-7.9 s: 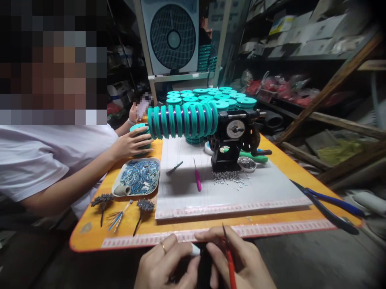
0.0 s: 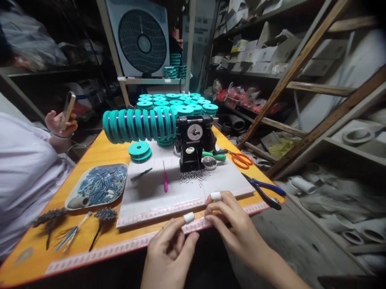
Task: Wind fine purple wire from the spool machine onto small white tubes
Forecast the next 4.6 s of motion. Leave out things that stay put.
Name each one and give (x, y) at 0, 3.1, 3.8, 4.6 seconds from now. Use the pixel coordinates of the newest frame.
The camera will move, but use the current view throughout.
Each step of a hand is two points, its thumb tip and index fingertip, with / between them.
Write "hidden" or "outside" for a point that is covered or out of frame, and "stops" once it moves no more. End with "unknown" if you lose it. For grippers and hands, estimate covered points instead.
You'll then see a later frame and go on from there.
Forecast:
fine purple wire strand: (201, 220) outside hidden hidden
left hand: (196, 230)/(188, 219) outside/(144, 271) outside outside

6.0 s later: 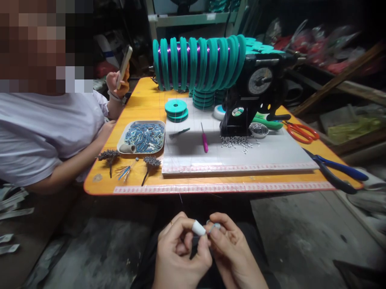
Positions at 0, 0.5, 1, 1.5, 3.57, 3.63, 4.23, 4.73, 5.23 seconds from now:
small blue tube: (210, 228) (211, 226) (210, 226) hidden hidden hidden hidden (195, 239) (197, 241)
fine purple wire strand: (206, 233) (205, 233) (203, 231) (187, 229) hidden hidden hidden hidden hidden
left hand: (202, 233)/(202, 238) (199, 235)/(201, 239) (197, 232)/(198, 241) (186, 232)/(186, 225) unknown
right hand: (211, 228)/(211, 218) (208, 228)/(209, 221) (205, 229)/(208, 220) (189, 225)/(190, 217) (271, 129)/(266, 128) (265, 128)/(265, 128) (269, 125)/(270, 128) (213, 239)/(209, 242) (210, 238)/(205, 240)

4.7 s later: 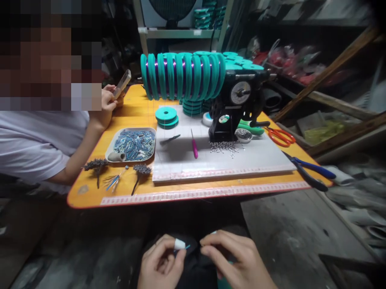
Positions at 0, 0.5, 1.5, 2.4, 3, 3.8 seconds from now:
small blue tube: (188, 246) (189, 249) (193, 258) (190, 256) (189, 226) (197, 203)
fine purple wire strand: hidden hidden hidden (192, 255) (201, 222) (210, 203)
left hand: (184, 248)/(182, 252) (184, 249)/(183, 253) (190, 255)/(189, 261) (189, 252)/(186, 257) (185, 224)/(185, 227) (186, 206)/(192, 204)
right hand: (204, 246)/(201, 249) (201, 245)/(196, 248) (191, 262)/(194, 267) (195, 252)/(195, 261) (225, 211)/(224, 221) (233, 200)/(231, 205)

